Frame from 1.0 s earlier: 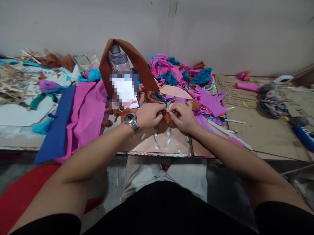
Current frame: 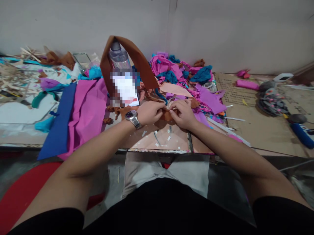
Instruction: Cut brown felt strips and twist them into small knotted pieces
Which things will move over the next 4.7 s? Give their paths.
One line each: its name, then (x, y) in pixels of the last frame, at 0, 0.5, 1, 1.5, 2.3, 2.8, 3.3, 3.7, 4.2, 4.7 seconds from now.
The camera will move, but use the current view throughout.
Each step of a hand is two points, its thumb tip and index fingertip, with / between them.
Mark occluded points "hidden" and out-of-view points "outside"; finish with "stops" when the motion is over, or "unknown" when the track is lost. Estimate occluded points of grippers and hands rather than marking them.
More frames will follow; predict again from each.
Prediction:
brown felt strip: (166, 116) (166, 118) (167, 119) (166, 121) (162, 122) (161, 122) (161, 121) (162, 121) (165, 119) (167, 118)
left hand: (161, 110)/(165, 111) (163, 113)/(166, 113) (167, 113)/(166, 116) (167, 113)/(164, 116) (167, 114)/(164, 118) (166, 115)/(166, 116) (166, 113)/(164, 117) (167, 113)/(164, 116) (167, 112)/(166, 113) (166, 112)/(165, 113)

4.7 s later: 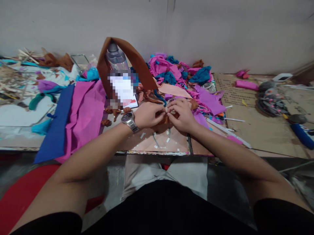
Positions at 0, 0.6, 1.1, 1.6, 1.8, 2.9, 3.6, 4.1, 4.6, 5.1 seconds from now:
left hand: (164, 114)/(164, 115) (164, 115)/(164, 116) (162, 114)/(162, 115) (163, 117)/(162, 121) (163, 117)/(161, 121) (166, 115)/(162, 119) (166, 114)/(164, 118) stops

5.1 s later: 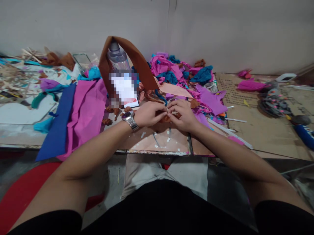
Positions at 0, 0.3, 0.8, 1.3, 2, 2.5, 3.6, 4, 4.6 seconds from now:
brown felt strip: (166, 119) (166, 118) (166, 118) (166, 119) (167, 118) (167, 115) (167, 111) (167, 117) (166, 119)
left hand: (167, 114)/(166, 116) (166, 113)/(166, 115) (165, 116)/(164, 116) (167, 115)/(165, 117) (167, 114)/(166, 115) (165, 111)/(163, 112) (156, 108)/(159, 108) (164, 114)/(164, 115) (165, 113)/(162, 117)
right hand: (168, 114)/(169, 115) (168, 113)/(169, 114) (168, 114)/(169, 115) (168, 114)/(169, 115) (169, 113)/(170, 113) (170, 111)/(170, 111) (175, 106)/(175, 107) (170, 111)/(170, 112) (169, 113)/(168, 112)

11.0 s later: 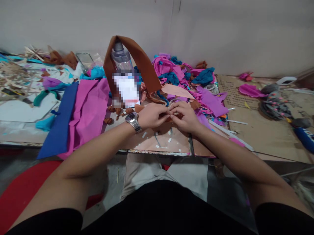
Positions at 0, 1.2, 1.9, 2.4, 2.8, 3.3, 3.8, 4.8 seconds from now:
brown felt strip: (168, 123) (169, 119) (170, 117) (170, 113) (168, 122) stops
left hand: (169, 116)/(169, 117) (168, 115)/(170, 116) (165, 116)/(166, 116) (158, 109)/(162, 110) (168, 117)/(166, 119) (168, 116)/(166, 119) stops
right hand: (171, 115)/(172, 117) (172, 114)/(172, 116) (175, 115)/(176, 116) (179, 111)/(180, 112) (171, 115)/(171, 116) (170, 115)/(171, 115) (171, 115)/(171, 115) (171, 115)/(169, 113)

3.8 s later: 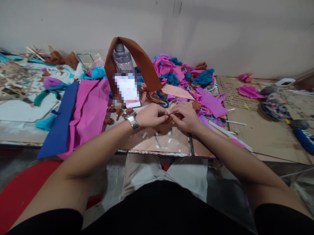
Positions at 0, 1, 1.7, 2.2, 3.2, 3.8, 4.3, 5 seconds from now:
left hand: (168, 117)/(165, 122) (168, 117)/(165, 122) (169, 117)/(166, 121) (170, 114)/(165, 120) (169, 115)/(164, 119) (169, 116)/(166, 119) (171, 115)/(169, 117) (169, 115)/(168, 116)

